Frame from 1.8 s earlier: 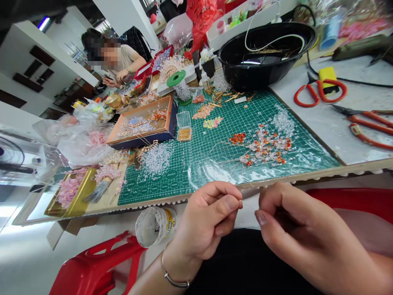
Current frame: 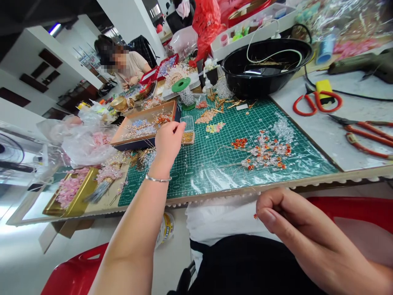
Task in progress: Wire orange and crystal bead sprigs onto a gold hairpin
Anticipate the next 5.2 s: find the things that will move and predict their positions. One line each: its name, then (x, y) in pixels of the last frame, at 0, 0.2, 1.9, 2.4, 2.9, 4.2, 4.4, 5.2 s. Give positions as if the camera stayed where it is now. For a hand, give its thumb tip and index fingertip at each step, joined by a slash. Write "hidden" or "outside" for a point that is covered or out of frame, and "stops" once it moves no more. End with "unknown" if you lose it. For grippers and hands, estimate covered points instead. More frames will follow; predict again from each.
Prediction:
orange and crystal bead wire sprig: (256, 216) hidden (238, 222) (242, 221) (247, 221) (246, 227) (250, 230) (253, 220)
left hand: (186, 125)/(187, 133) (229, 182)/(234, 173) (263, 244)/(247, 185) (260, 231)/(250, 210) (266, 240)/(252, 216) (259, 236)/(258, 223) (261, 240)/(260, 218) (262, 228)/(254, 224)
right hand: (261, 206)/(261, 224) (251, 200)/(256, 218) (287, 167)/(285, 179) unknown

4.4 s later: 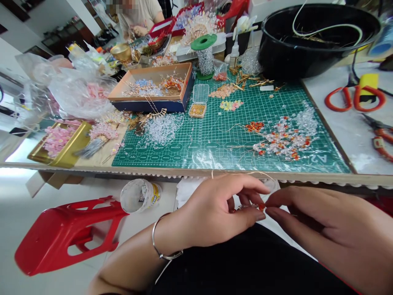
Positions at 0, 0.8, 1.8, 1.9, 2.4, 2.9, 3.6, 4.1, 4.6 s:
orange and crystal bead wire sprig: (258, 207) (263, 199) (264, 196) (264, 196) (265, 195) (267, 194) (268, 194) (264, 193) (261, 195)
left hand: (273, 217)/(274, 197) (283, 206)/(265, 202) (282, 201)/(263, 199) (282, 201)/(263, 199) (286, 201)/(265, 198) (275, 196)/(264, 191) (275, 188)/(267, 189) (272, 186)/(263, 185) (268, 183)/(258, 188)
right hand: (268, 211)/(266, 214) (277, 208)/(280, 218) (287, 216)/(289, 221) (287, 216)/(287, 220) (278, 208)/(280, 211) (283, 207)/(283, 215) (276, 197)/(280, 210) (270, 194)/(269, 206) (268, 203)/(272, 197)

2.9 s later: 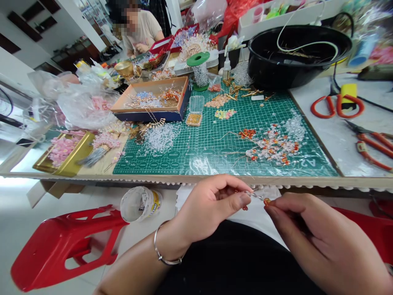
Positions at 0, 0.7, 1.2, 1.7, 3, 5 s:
orange and crystal bead wire sprig: (255, 197) (255, 197) (252, 196) (248, 198) (251, 202) (247, 211)
left hand: (259, 199)/(252, 195) (259, 191)/(253, 192) (256, 190)/(250, 189) (253, 186)/(247, 192) (259, 196)/(247, 198) (264, 203)/(251, 205)
right hand: (269, 210)/(270, 217) (263, 200)/(268, 213) (258, 197)/(259, 209) (257, 206)/(260, 201) (270, 205)/(263, 204) (275, 211)/(265, 211)

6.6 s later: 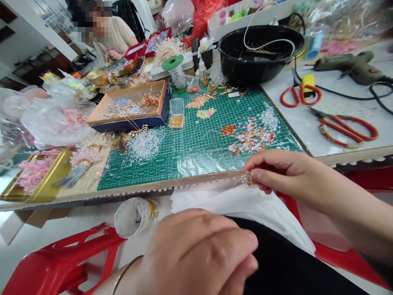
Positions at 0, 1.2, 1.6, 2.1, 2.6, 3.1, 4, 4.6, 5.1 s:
orange and crystal bead wire sprig: (248, 177) (245, 169) (243, 171) (240, 172) (241, 177) (242, 180) (237, 169) (240, 178) (248, 205)
left hand: (248, 252)/(268, 246) (243, 171)/(242, 176) (240, 173)/(237, 180) (243, 179)/(238, 181) (240, 188)/(237, 187) (242, 181)/(239, 192) (236, 169)/(233, 179) (240, 183)/(236, 193) (251, 209)/(243, 215)

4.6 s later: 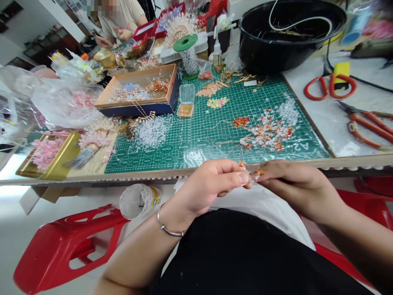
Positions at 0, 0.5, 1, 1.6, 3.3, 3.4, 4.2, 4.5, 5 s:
orange and crystal bead wire sprig: (251, 173) (257, 200) (251, 184) (250, 178) (203, 148) stops
thin wire with clear crystal beads: hidden hidden hidden hidden hidden hidden hidden (181, 137) (127, 105)
left hand: (255, 178)/(248, 188) (263, 206)/(252, 211) (248, 185)/(242, 193) (246, 183)/(243, 190) (165, 144)/(169, 144) (160, 143)/(165, 144) (171, 138)/(175, 142) (175, 143)/(179, 149) (117, 108)/(125, 104)
right hand: (256, 182)/(246, 183) (249, 183)/(252, 194) unknown

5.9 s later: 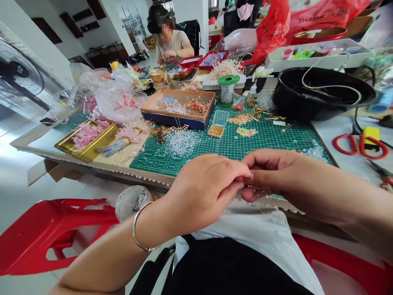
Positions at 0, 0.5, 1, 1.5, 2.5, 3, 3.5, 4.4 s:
thin wire with clear crystal beads: (251, 188) (273, 212) (265, 205) (272, 207) (294, 233) (281, 221) (277, 223) (278, 223)
left hand: (241, 182)/(248, 181) (260, 197)/(259, 201) (251, 194)/(251, 205) (276, 217)/(277, 203) (267, 211)/(266, 218) (263, 213)/(264, 218) (264, 224)/(268, 219) (259, 218)/(264, 225)
right hand: (236, 177)/(239, 181) (262, 210)/(267, 212) (282, 205)/(277, 220) (271, 213)/(279, 227) (285, 208)/(281, 226) (282, 224)/(286, 237) (282, 226)/(298, 245) (288, 220)/(286, 238)

